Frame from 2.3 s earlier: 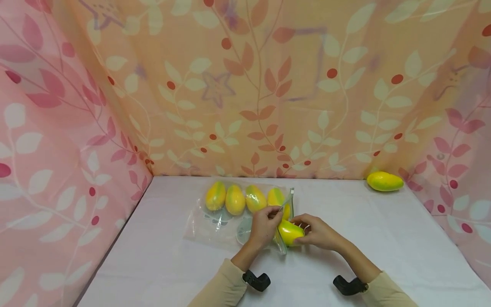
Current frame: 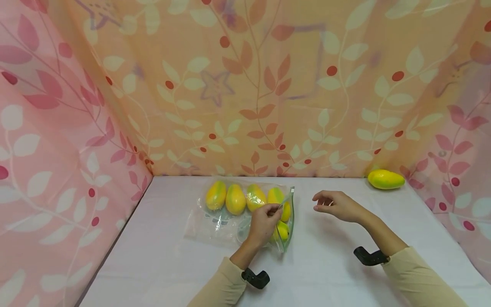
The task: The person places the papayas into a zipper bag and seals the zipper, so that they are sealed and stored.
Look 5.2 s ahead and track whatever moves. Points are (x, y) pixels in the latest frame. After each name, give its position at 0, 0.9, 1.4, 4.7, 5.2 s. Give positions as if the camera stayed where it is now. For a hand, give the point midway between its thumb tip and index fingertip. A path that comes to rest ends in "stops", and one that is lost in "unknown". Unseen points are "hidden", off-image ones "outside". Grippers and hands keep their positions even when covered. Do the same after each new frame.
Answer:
yellow-green papaya: (386, 179) (386, 179) (386, 179) hidden (378, 188)
right hand: (314, 207) (339, 191) (355, 183) unknown

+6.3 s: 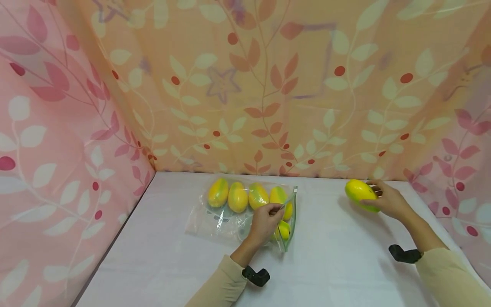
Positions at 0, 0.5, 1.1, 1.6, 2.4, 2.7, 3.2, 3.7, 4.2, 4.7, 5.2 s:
yellow-green papaya: (362, 195) (352, 198) (333, 209) (317, 224) (301, 232) (298, 234) (295, 236) (294, 236) (284, 235) (282, 235) (276, 233)
right hand: (364, 191) (353, 196) (334, 208) (316, 223) (301, 232) (295, 233) (292, 235) (300, 238) (288, 236) (294, 238) (286, 235)

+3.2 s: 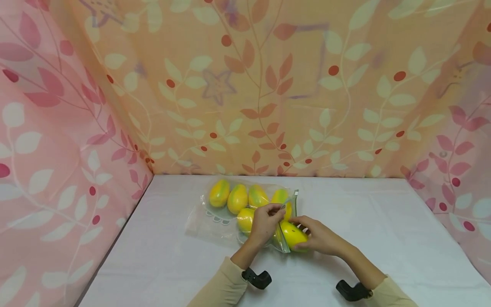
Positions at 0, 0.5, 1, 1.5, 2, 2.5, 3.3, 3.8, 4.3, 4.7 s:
yellow-green papaya: (293, 235) (293, 236) (282, 235) (280, 235) (274, 233) stops
right hand: (290, 235) (298, 237) (287, 236) (292, 238) (285, 235) (297, 229) (302, 216) (303, 206) (301, 195) unknown

